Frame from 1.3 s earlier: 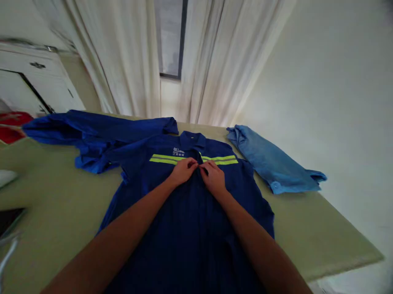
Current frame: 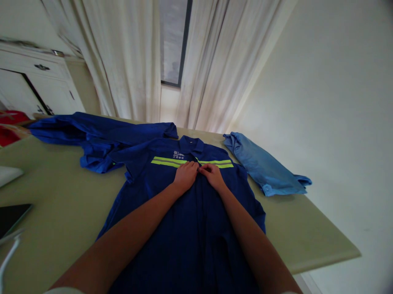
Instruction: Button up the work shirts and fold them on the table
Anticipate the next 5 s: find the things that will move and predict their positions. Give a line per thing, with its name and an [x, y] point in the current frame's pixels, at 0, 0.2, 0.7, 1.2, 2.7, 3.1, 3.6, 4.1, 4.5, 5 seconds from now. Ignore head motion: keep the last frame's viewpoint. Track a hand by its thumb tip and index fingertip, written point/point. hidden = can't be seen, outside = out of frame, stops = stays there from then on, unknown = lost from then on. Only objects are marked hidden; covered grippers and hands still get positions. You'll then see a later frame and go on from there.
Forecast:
dark blue work shirt with yellow reflective stripes: [192, 212] [189, 208] stops
left hand: [196, 169]/[197, 169] [194, 166]/[195, 165] [193, 158]/[193, 161] [192, 180]/[194, 180] [193, 183]/[194, 183] [198, 181]/[196, 181] [193, 183]/[196, 181] [195, 179]/[197, 180] [196, 180]/[196, 182] [196, 180]/[194, 179]
right hand: [199, 169]/[200, 170] [197, 165]/[197, 164] [206, 180]/[201, 180] [194, 183]/[197, 179] [198, 182]/[197, 181] [199, 182]/[197, 181] [198, 182]/[198, 183] [199, 178]/[199, 177] stops

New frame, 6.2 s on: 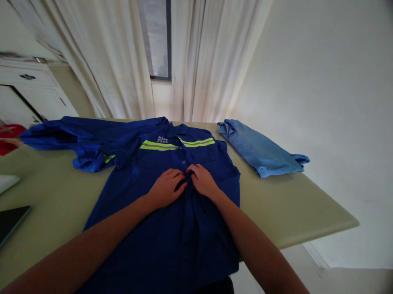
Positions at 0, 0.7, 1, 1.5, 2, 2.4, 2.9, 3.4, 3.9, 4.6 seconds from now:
left hand: [184, 182]/[186, 178] [187, 185]/[183, 185] [187, 184]/[184, 186] [186, 182]/[185, 183] [184, 183]/[187, 182] [184, 182]/[188, 177] [185, 180]/[186, 180] [184, 180]/[187, 174] [184, 182]/[187, 179] [183, 184]/[184, 183]
right hand: [195, 175]/[186, 172] [197, 175]/[196, 177] [195, 178]/[195, 179] [187, 178]/[183, 177] [192, 176]/[192, 177] [191, 176]/[188, 178] [187, 174]/[189, 180] [192, 176]/[187, 176] [196, 176]/[189, 182] [188, 178]/[188, 181]

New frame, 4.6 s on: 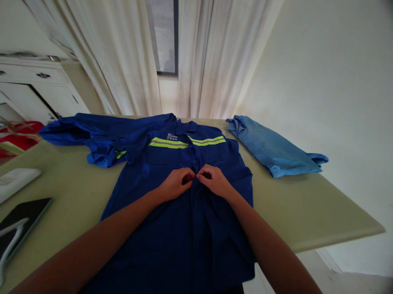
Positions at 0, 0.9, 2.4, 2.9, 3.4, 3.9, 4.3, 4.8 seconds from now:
dark blue work shirt with yellow reflective stripes: [187, 189] [187, 189] [187, 189] [185, 185] [183, 184] [181, 189] stops
left hand: [193, 181]/[194, 181] [191, 181]/[194, 180] [192, 178]/[198, 172] [193, 177]/[195, 174] [185, 176]/[192, 172] [187, 187]/[193, 180] [196, 192]/[197, 189] [192, 202]/[195, 200]
right hand: [197, 175]/[198, 179] [197, 178]/[196, 178] [196, 173]/[197, 175] [195, 174]/[197, 175] [199, 177]/[194, 173] [208, 196]/[199, 194] [209, 205]/[202, 199] [207, 201]/[203, 199]

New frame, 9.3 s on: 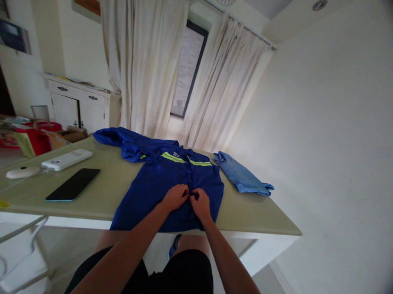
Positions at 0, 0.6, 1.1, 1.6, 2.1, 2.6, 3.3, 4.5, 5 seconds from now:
left hand: [187, 195]/[187, 195] [185, 193]/[188, 192] [189, 199]/[193, 200] [196, 206]/[197, 209] [198, 205]/[201, 206] [186, 197]/[189, 193] stops
right hand: [193, 196]/[192, 193] [194, 200]/[193, 199] [200, 196]/[196, 197] [202, 195]/[197, 195] [203, 195]/[199, 193] [199, 192]/[198, 196] [194, 197]/[194, 196] [194, 193]/[195, 193] [192, 195]/[193, 195]

